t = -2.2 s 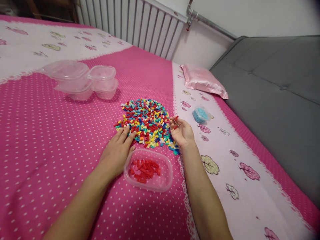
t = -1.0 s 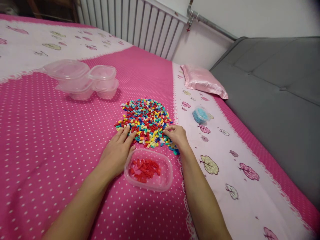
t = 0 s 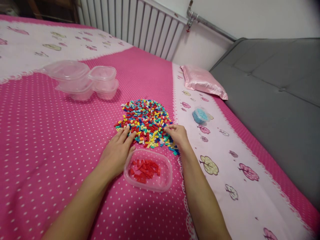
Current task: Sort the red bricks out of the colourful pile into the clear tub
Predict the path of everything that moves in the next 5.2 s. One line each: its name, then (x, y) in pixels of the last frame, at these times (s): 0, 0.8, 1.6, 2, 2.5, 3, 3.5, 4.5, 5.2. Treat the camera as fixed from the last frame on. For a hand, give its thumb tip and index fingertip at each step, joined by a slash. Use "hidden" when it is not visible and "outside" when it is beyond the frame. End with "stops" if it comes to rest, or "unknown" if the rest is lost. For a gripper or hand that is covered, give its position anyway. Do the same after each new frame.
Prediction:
right hand: (164, 128)/(165, 130) (175, 120)/(175, 121) (166, 128)/(166, 127) (163, 134)/(163, 132) (163, 136)/(163, 134) (166, 131)/(165, 131) (169, 122)/(172, 122) (163, 133)/(163, 132) (164, 136)/(162, 133)

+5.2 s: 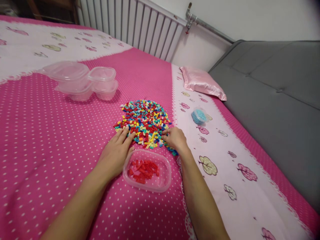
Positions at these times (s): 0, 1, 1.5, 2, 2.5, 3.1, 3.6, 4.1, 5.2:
first handful of red bricks: hidden hidden (176, 123) (175, 128) (170, 134) hidden hidden (171, 130) (167, 130)
right hand: (163, 137)/(162, 134) (164, 130)/(163, 131) (177, 123)/(177, 120) (176, 119)/(174, 119) (163, 137)/(162, 136) (161, 141)/(160, 138) (161, 142)/(160, 141) (159, 133)/(162, 132) (171, 121)/(167, 120)

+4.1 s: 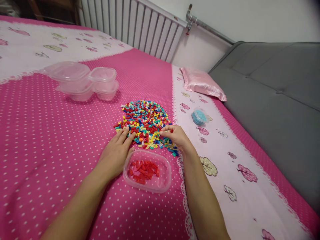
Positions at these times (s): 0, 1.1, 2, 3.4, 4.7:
first handful of red bricks: (171, 131) (167, 130) (141, 171) hidden hidden
left hand: (134, 147)/(134, 134) (133, 147)/(133, 134) (133, 147)/(134, 134) (127, 141)/(126, 131) (127, 141)/(125, 131)
right hand: (159, 133)/(162, 133) (171, 121)/(167, 120) (153, 135)/(148, 142) (158, 141)/(156, 140) (165, 144)/(159, 140)

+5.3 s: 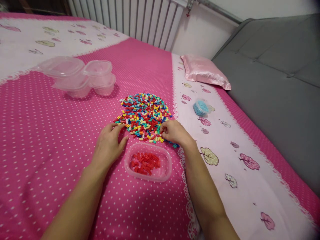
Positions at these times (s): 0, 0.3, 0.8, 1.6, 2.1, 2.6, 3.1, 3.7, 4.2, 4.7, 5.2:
right hand: (165, 134)/(161, 134) (164, 133)/(162, 133) (163, 128)/(162, 127) (167, 127)/(163, 125) (163, 135)/(157, 135) (162, 136)/(156, 136) (159, 130)/(159, 127) (176, 113)/(178, 109) (161, 131)/(162, 127) (165, 130)/(164, 128) (163, 124)/(164, 122)

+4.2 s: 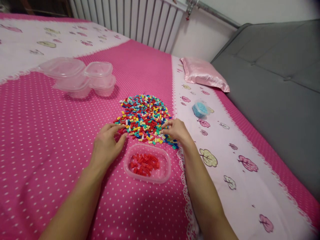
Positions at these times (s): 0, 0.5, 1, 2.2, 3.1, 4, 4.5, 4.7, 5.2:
right hand: (161, 132)/(162, 129) (165, 132)/(164, 129) (163, 125)/(163, 124) (155, 125)/(156, 122) (158, 122)/(156, 121) (169, 117)/(168, 113) (155, 123)/(154, 121) (153, 124)/(153, 122) (153, 124)/(153, 123)

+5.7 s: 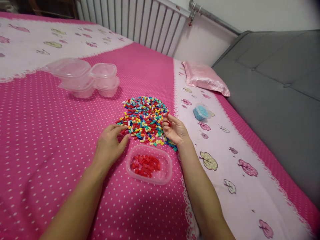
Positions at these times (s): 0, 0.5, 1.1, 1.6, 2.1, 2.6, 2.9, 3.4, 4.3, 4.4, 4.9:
second handful of red bricks: (169, 122) (170, 124) (171, 130) (172, 127) (172, 124) (173, 121) (175, 125) hidden hidden hidden (176, 122)
right hand: (167, 115)/(168, 116) (172, 116)/(171, 114) (162, 136)/(163, 135) (162, 144)/(160, 141) (165, 125)/(166, 123) (174, 114)/(174, 112) (169, 116)/(170, 118) (162, 126)/(161, 123) (163, 122)/(163, 122) (163, 121)/(164, 121) (175, 115)/(177, 115)

